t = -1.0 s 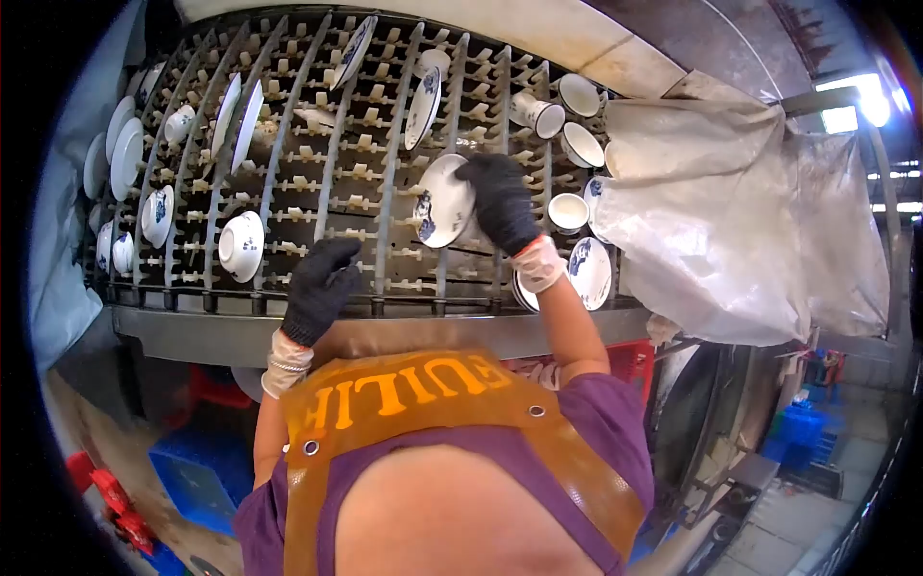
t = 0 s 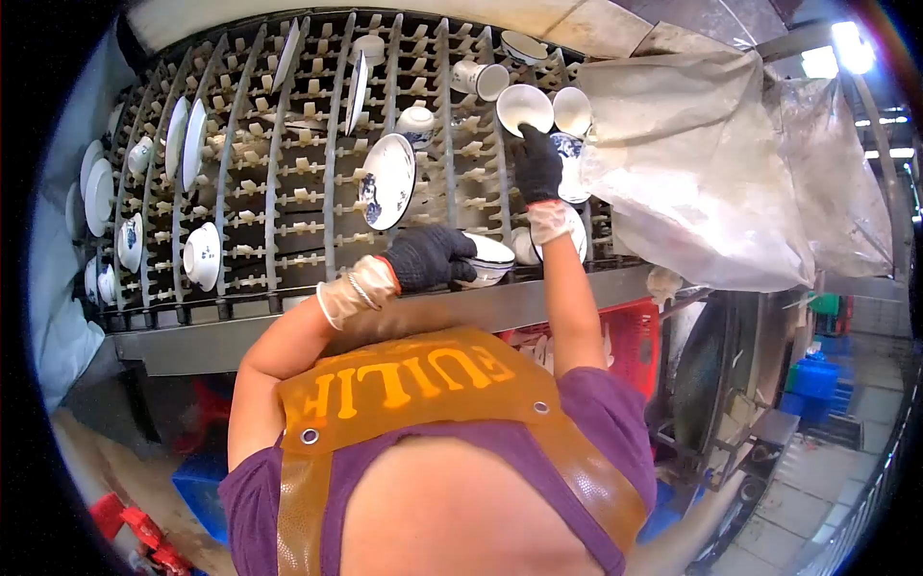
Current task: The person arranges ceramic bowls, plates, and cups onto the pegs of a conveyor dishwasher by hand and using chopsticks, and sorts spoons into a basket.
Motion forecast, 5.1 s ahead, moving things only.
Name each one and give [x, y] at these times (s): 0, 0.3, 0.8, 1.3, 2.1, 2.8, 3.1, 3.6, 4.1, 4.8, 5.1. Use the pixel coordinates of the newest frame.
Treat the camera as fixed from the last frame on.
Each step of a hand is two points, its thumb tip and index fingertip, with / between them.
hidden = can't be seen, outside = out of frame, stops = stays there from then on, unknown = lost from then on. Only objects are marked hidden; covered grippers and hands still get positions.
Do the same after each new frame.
blue-patterned white bowl: [524, 109] [512, 103] [478, 158] stops
blue-patterned white bowl: [524, 46] [524, 46] [524, 46] [524, 41] [511, 69] stops
small white ceramic cup: [490, 82] [490, 82] [481, 71] [463, 76] stops
small blue-patterned cup: [466, 76] [466, 76] [462, 74] [417, 62] stops
blue-patterned white bowl: [487, 251] [484, 251] [509, 225] [506, 228] [296, 189] [289, 196] [284, 195] [286, 203] stops
blue-patterned white bowl: [482, 269] [473, 266] [506, 239] [509, 240] [486, 230] stops
blue-patterned white plate: [568, 235] [568, 235] [568, 235] [568, 235] [568, 235] [559, 236] [545, 170] [524, 153] [525, 157] [531, 182] [531, 182]
blue-patterned white plate: [571, 167] [571, 167] [571, 167] [571, 167] [564, 161] [560, 104] stops
food-stained white bowl: hidden hidden [607, 139] [607, 139] [607, 139] [607, 139] [607, 139] [600, 154] [575, 167] stops
blue-patterned white plate: hidden hidden hidden hidden hidden hidden hidden hidden hidden [650, 216] [652, 188]
left hand: [467, 275]/[466, 257] [479, 242]/[481, 222] [510, 257]/[517, 215] [514, 252]/[520, 208] [301, 144]/[298, 153] [315, 195]/[301, 168] [313, 196]/[298, 169] [340, 220]/[319, 203] [535, 255]/[543, 241] [547, 253]/[554, 243] [554, 253]/[559, 242]
right hand: [516, 143]/[522, 128] [512, 104]/[514, 95] [470, 80]/[481, 55] [508, 51]/[508, 44] [563, 119]/[562, 101] [555, 205]/[552, 192] [573, 156]/[575, 147] [608, 157]/[606, 150] [544, 172]/[551, 150] [665, 216]/[688, 218] [656, 205]/[659, 195]

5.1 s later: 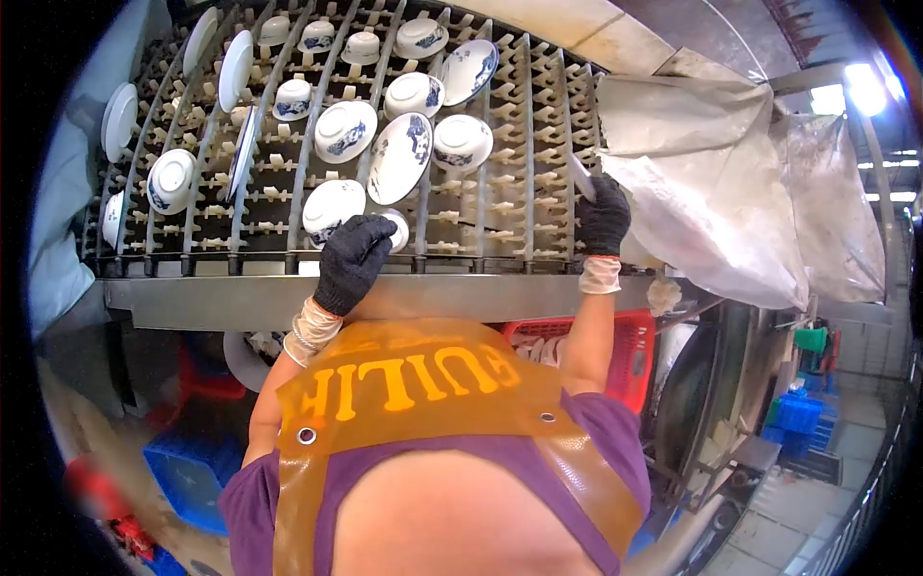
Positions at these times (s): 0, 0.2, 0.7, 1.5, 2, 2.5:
blue-patterned white plate: [581, 177] [489, 203] [477, 202] [483, 207] stops
left hand: [383, 242]/[388, 228] [392, 241]/[398, 229] [423, 255]/[427, 240] [458, 265]/[463, 257] [475, 269]/[479, 262] [493, 272]/[498, 264]
right hand: [584, 200]/[590, 186] [514, 223]/[509, 221] [488, 222]/[481, 213] [444, 281]/[443, 259] [467, 280]/[468, 265] [491, 279]/[494, 269]

